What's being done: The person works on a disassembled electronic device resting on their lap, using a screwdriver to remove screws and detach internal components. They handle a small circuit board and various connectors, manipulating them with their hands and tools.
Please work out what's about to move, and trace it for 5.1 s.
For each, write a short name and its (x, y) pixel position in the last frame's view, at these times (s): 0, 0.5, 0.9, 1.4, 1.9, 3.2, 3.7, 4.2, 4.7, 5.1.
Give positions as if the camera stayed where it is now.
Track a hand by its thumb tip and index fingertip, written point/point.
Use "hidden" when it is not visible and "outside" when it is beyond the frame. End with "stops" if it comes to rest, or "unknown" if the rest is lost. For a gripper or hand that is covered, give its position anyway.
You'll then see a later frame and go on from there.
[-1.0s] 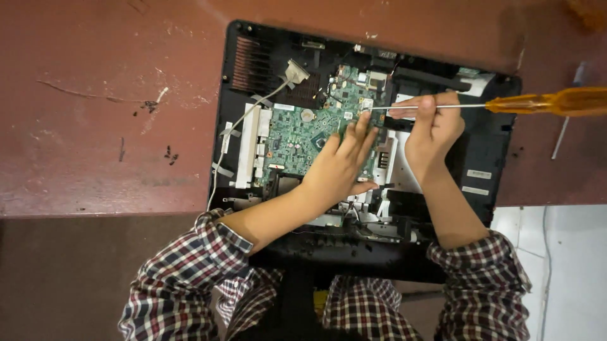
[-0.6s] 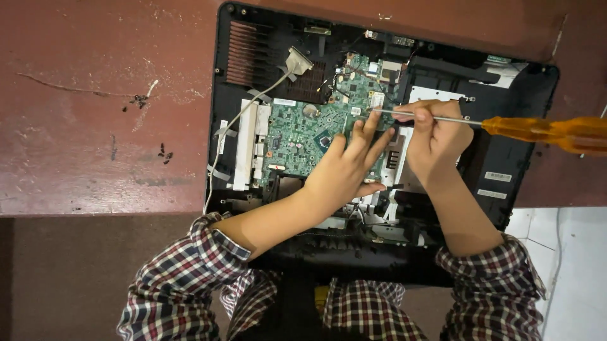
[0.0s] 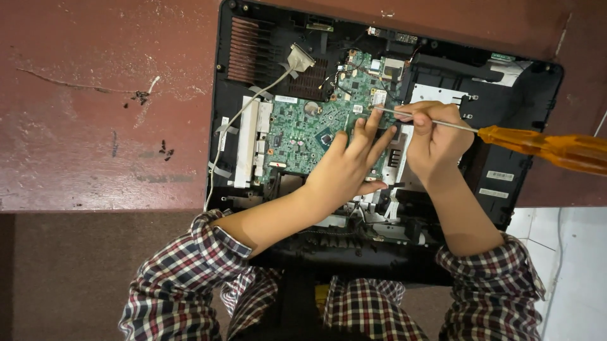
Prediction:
orange-handled screwdriver: (500, 136) (497, 147) (496, 142) (496, 140) (497, 135) (447, 91) (474, 114) (462, 78) (477, 124) (472, 146)
right hand: (420, 110)/(414, 116) (417, 117)/(412, 118) (418, 117)/(412, 117) (418, 119)/(412, 119) (418, 112)/(411, 115) (377, 113)/(373, 116) (370, 121)/(365, 113) (381, 110)/(373, 117) (365, 118)/(386, 128) (374, 130)/(371, 130)

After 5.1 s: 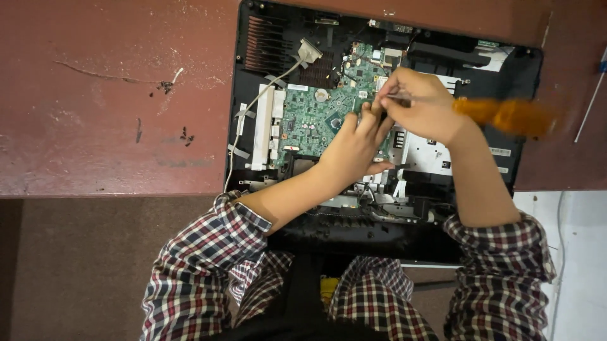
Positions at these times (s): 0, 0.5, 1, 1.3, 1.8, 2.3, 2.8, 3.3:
orange-handled screwdriver: (471, 107) (479, 107) (455, 53) (464, 58) (448, 47) (474, 54) (457, 200) (385, 222)
left hand: (392, 167)/(393, 110) (392, 166)/(396, 109) (392, 166)/(396, 109) (392, 167)/(395, 108) (392, 168)/(379, 115) (394, 167)/(382, 116) (387, 169)/(392, 118) (391, 220)/(383, 218)
right hand: (385, 102)/(382, 101) (390, 99)/(378, 100) (387, 86)/(381, 96) (381, 88)/(388, 98) (373, 84)/(388, 96) (381, 77)/(391, 98) (412, 92)/(417, 97) (387, 78)/(389, 60)

